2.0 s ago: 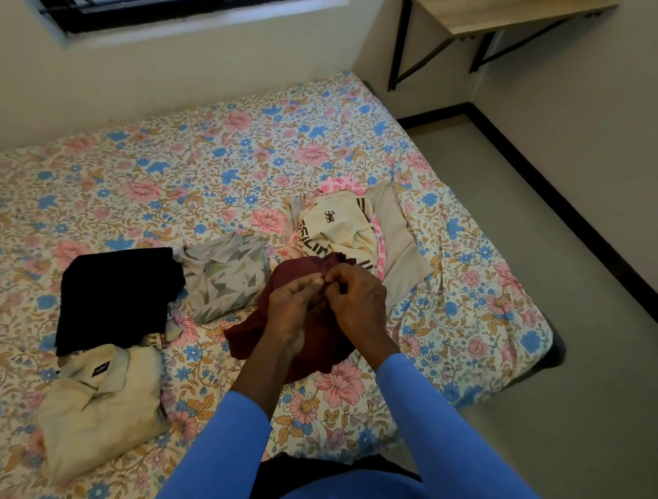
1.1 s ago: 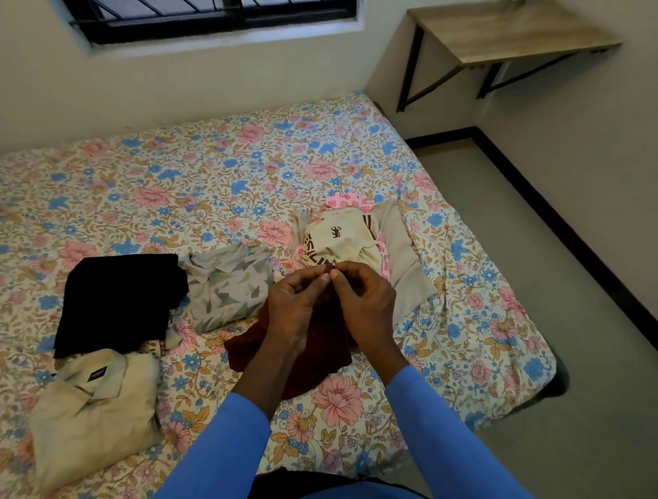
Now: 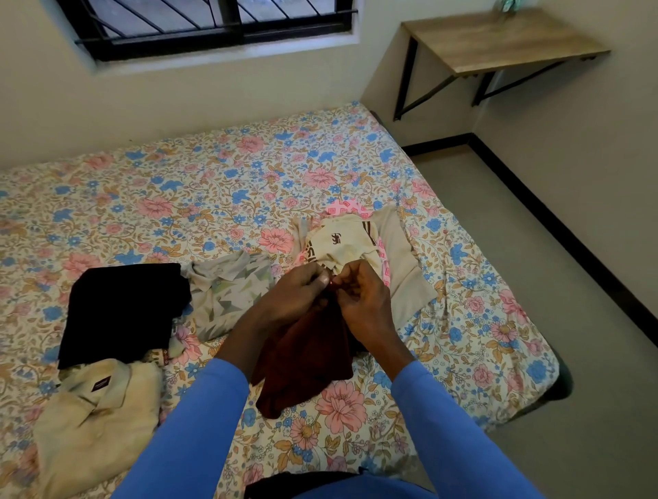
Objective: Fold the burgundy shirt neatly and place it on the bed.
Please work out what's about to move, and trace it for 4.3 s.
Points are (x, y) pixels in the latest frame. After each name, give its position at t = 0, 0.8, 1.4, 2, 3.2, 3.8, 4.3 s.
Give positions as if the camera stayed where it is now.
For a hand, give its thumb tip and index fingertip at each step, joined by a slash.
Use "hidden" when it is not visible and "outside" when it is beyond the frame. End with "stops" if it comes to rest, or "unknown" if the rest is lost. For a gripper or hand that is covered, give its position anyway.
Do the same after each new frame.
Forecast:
burgundy shirt: (311, 348) (312, 347) (317, 335) (317, 336) (313, 328) (320, 325) (326, 325)
left hand: (324, 277)/(324, 287) (319, 276)/(322, 279) (326, 270)/(327, 260) (325, 264)/(328, 262) (323, 240)/(326, 244) (304, 267)/(301, 272) (320, 267)/(319, 261)
right hand: (341, 292)/(342, 279) (330, 281)/(328, 272) (341, 267)/(335, 261) (334, 272)/(335, 260) (333, 265)/(331, 263) (362, 264)/(367, 267) (353, 282)/(352, 286)

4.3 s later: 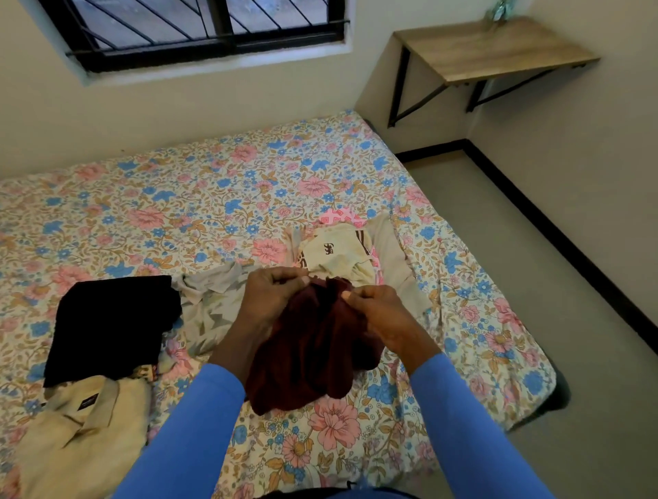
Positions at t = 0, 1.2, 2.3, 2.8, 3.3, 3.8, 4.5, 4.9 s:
burgundy shirt: (314, 345) (291, 395) (300, 390) (303, 357) (298, 363) (277, 391) (260, 413) (262, 425)
left hand: (307, 284)/(307, 278) (303, 360)/(304, 360) (321, 332)/(323, 331) (308, 306)/(302, 311) (297, 302)/(297, 303) (285, 369)/(281, 361) (265, 384)/(266, 380) (265, 395)/(275, 375)
right hand: (342, 299)/(341, 303) (313, 365)/(312, 356) (335, 326)/(331, 332) (356, 285)/(357, 292) (338, 328)/(335, 326) (292, 369)/(293, 371) (275, 389)/(274, 383) (281, 395)/(284, 389)

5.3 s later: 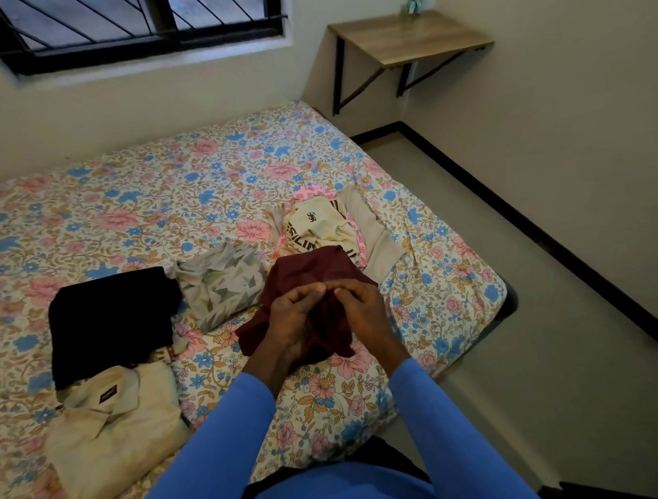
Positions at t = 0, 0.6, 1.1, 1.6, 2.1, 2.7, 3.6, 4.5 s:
burgundy shirt: (319, 317) (325, 308) (323, 298) (332, 290) (313, 306) (315, 298) (240, 420) (379, 423)
left hand: (324, 290)/(326, 288) (326, 287)/(321, 278) (330, 276)/(329, 269) (330, 299)/(330, 286) (291, 343)/(287, 331) (360, 304)/(340, 288) (212, 246)/(199, 233) (334, 246)/(333, 243)
right hand: (334, 288)/(327, 286) (335, 285)/(329, 283) (338, 274)/(333, 281) (345, 278)/(344, 287) (354, 277)/(357, 279) (351, 262)/(345, 266) (355, 215)/(360, 210) (449, 222)/(441, 207)

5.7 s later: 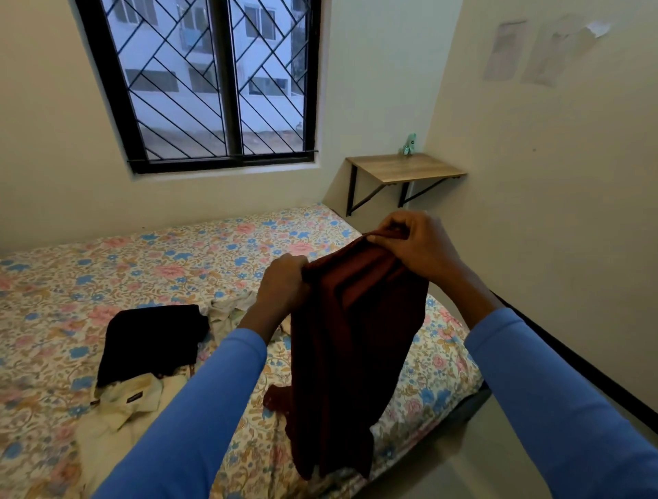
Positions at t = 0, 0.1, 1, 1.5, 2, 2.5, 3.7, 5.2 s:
burgundy shirt: (347, 350) (339, 340) (349, 346) (380, 342) (401, 343) (374, 345) (339, 344) (359, 346)
left hand: (302, 279)/(301, 277) (283, 275)/(285, 270) (290, 244)/(271, 248) (322, 305)/(309, 276) (312, 240)/(310, 254) (359, 233)/(358, 239) (297, 306)/(292, 319) (329, 355)/(317, 350)
right hand: (370, 238)/(377, 236) (371, 240)/(378, 238) (402, 262)/(403, 264) (439, 232)/(434, 246) (414, 242)/(409, 264) (379, 266)/(359, 280) (388, 255)/(384, 273) (438, 354)/(446, 360)

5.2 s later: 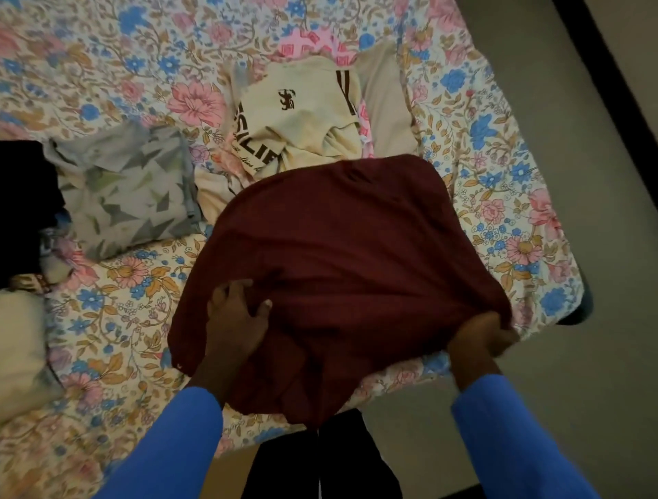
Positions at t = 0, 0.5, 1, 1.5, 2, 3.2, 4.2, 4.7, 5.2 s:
burgundy shirt: (334, 278) (331, 294) (348, 292) (338, 303) (338, 309) outside outside outside outside
left hand: (267, 300)/(250, 280) (287, 227)/(274, 192) (297, 256)/(301, 238) (291, 253)/(287, 249) (318, 271)/(309, 290) unknown
right hand: (487, 319)/(497, 325) (359, 196)/(366, 175) (418, 171)/(421, 156) (391, 210)/(411, 191) (383, 227)/(376, 219) (562, 463)/(627, 446) unknown

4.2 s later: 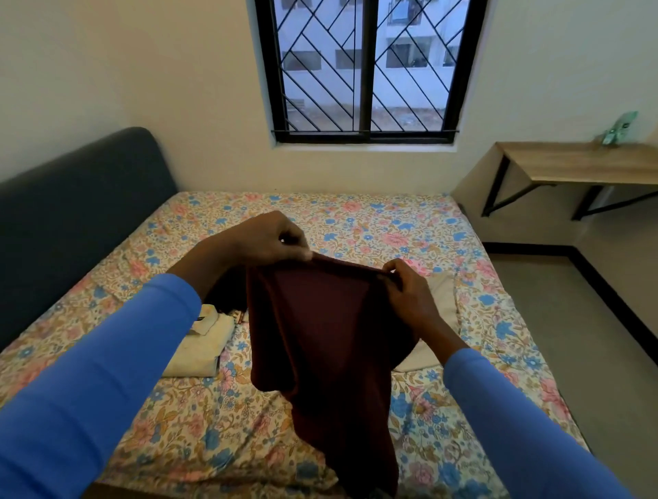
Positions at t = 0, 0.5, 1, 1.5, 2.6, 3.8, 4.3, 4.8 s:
burgundy shirt: (334, 350) (375, 325) (375, 319) (376, 329) (364, 348) (369, 366) (389, 395) (365, 351)
left hand: (307, 258)/(302, 261) (296, 302)/(295, 291) (294, 300)/(285, 302) (269, 277)/(283, 259) (260, 291)/(258, 279) (264, 277)/(263, 265) (217, 278)/(211, 265) (259, 270)/(255, 260)
right hand: (381, 275)/(386, 276) (441, 228)/(430, 225) (488, 216)/(480, 207) (488, 235)/(486, 230) (450, 276)/(448, 270) (480, 340)/(482, 329) unknown

